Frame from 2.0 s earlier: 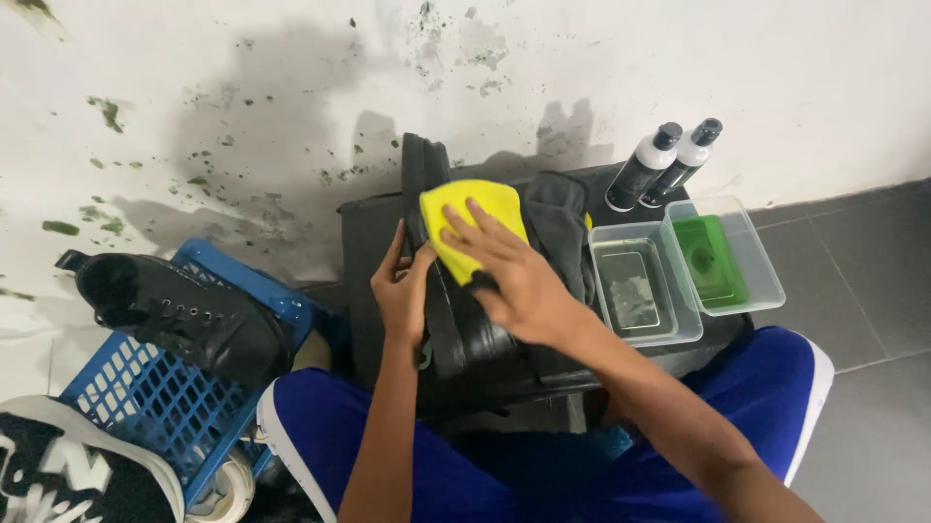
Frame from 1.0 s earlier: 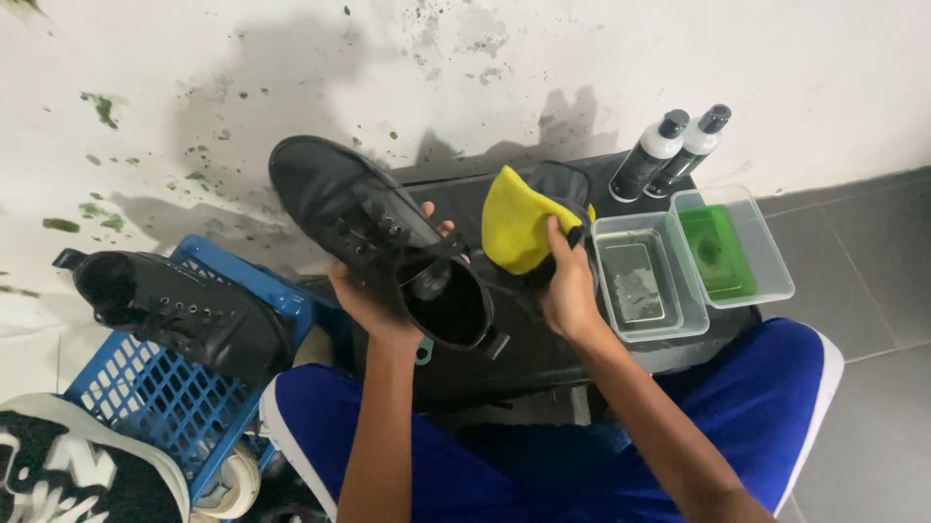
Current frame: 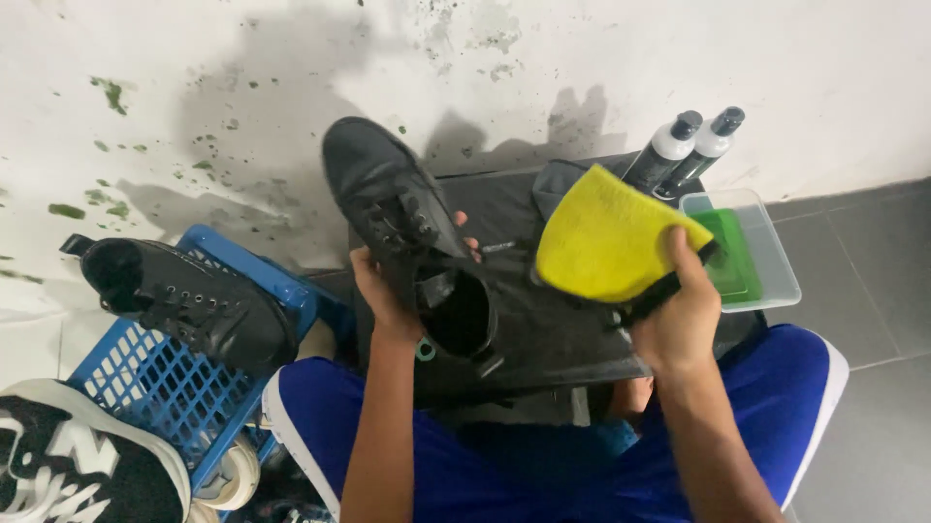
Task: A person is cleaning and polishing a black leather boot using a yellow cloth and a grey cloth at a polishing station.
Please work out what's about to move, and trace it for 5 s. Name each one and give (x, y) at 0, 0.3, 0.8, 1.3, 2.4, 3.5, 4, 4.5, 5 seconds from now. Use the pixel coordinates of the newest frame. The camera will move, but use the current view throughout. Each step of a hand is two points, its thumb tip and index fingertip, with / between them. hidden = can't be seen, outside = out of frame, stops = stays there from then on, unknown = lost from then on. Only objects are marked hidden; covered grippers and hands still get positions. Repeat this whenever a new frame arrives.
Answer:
black leather boot: (410, 240) (468, 267) (464, 249) (447, 247) (421, 235) (443, 240) (386, 221) (378, 223) (408, 227)
folded yellow cloth: (614, 240) (488, 160) (529, 283) (596, 224) (561, 303) (430, 224) (572, 318) (476, 198) (444, 228)
grey and yellow cloth: (556, 186) (556, 186) (556, 186) (556, 186) (556, 186) (556, 186) (556, 186) (556, 186) (559, 205)
left hand: (377, 217)/(432, 200) (414, 249)/(453, 247) (416, 247)/(438, 243) (417, 238)/(455, 210) (387, 261)/(412, 236) (441, 256)/(425, 222) (349, 198)/(343, 198) (329, 187)/(343, 210) (366, 192)/(355, 198)
right hand: (687, 229)/(667, 220) (492, 196)/(480, 142) (538, 318)/(520, 307) (656, 220)/(642, 208) (571, 312)/(533, 295) (456, 299)/(417, 257) (622, 262)/(622, 266) (509, 213)/(516, 173) (545, 271)/(547, 248)

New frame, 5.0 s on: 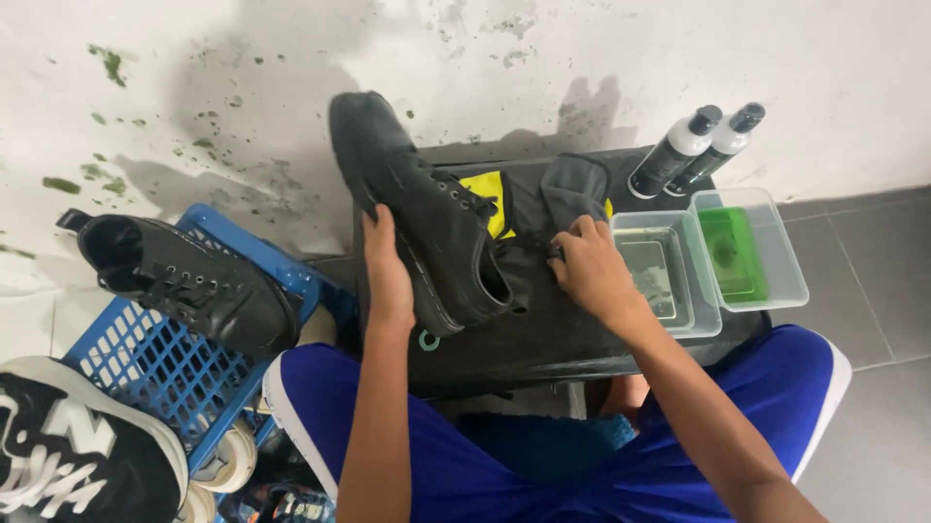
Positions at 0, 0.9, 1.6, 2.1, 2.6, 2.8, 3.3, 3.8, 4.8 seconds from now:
black leather boot: (422, 218) (508, 267) (556, 328) stops
grey and yellow cloth: (573, 200) (616, 251) hidden hidden hidden hidden hidden hidden (684, 300)
left hand: (381, 180)/(366, 187) (505, 240)/(445, 214) (509, 217)/(492, 176) (521, 193)/(501, 187) (554, 185)/(553, 176) (563, 185)/(572, 166) (498, 133)/(490, 110) (464, 249)/(459, 237) (462, 258)/(420, 201)
right hand: (553, 267)/(555, 244) (700, 246)/(654, 225) (615, 244)/(595, 247) (619, 172)/(604, 144) (619, 189)/(625, 166) (649, 184)/(648, 164) (658, 171)/(640, 170) (687, 15)/(664, 6) (636, 206)/(620, 162)

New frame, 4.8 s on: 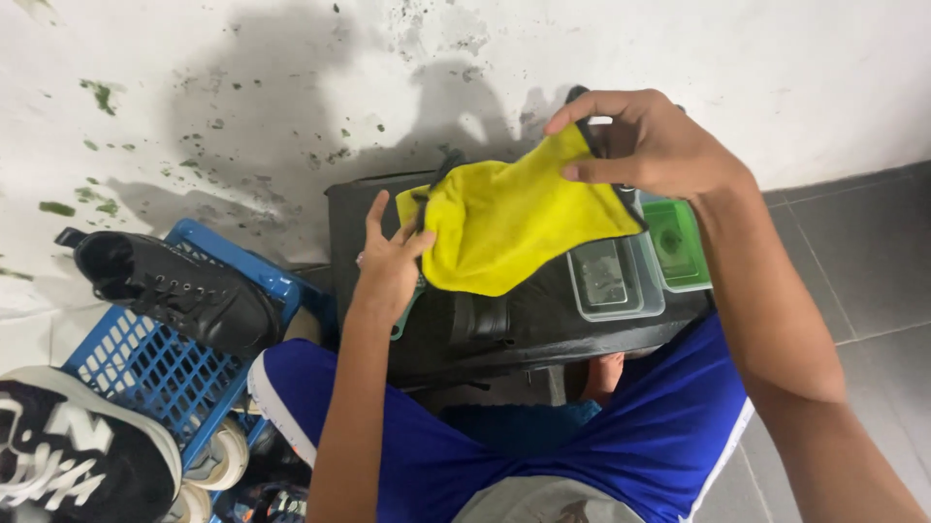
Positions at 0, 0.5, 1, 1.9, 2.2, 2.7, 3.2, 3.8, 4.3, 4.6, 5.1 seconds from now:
black leather boot: (483, 312) (483, 312) (483, 312) (468, 247) (468, 247) (500, 260) (501, 272) (500, 242) (493, 264) (496, 283) (507, 247)
grey and yellow cloth: (521, 215) (487, 216) (483, 203) (568, 189) (558, 193) (494, 176) (496, 209) (500, 318) (491, 180) (496, 222) (504, 319)
left hand: (426, 242)/(387, 193) (380, 233)/(374, 209) (357, 210)/(337, 216) (502, 320)/(424, 307) (501, 301)/(406, 298) (530, 324)/(467, 283) (533, 317)/(468, 274) (528, 318)/(472, 281) (523, 320)/(457, 282) (531, 327)/(464, 290) (538, 326)/(508, 309)
right hand: (568, 180)/(550, 140) (604, 174)/(599, 152) (605, 143)/(626, 142) (626, 171)/(600, 160) (607, 186)/(579, 178) (475, 210)/(459, 175) (487, 260)/(465, 216) (539, 345)/(503, 309) (478, 212)/(469, 184) (491, 268)/(486, 254) (550, 321)/(552, 315)

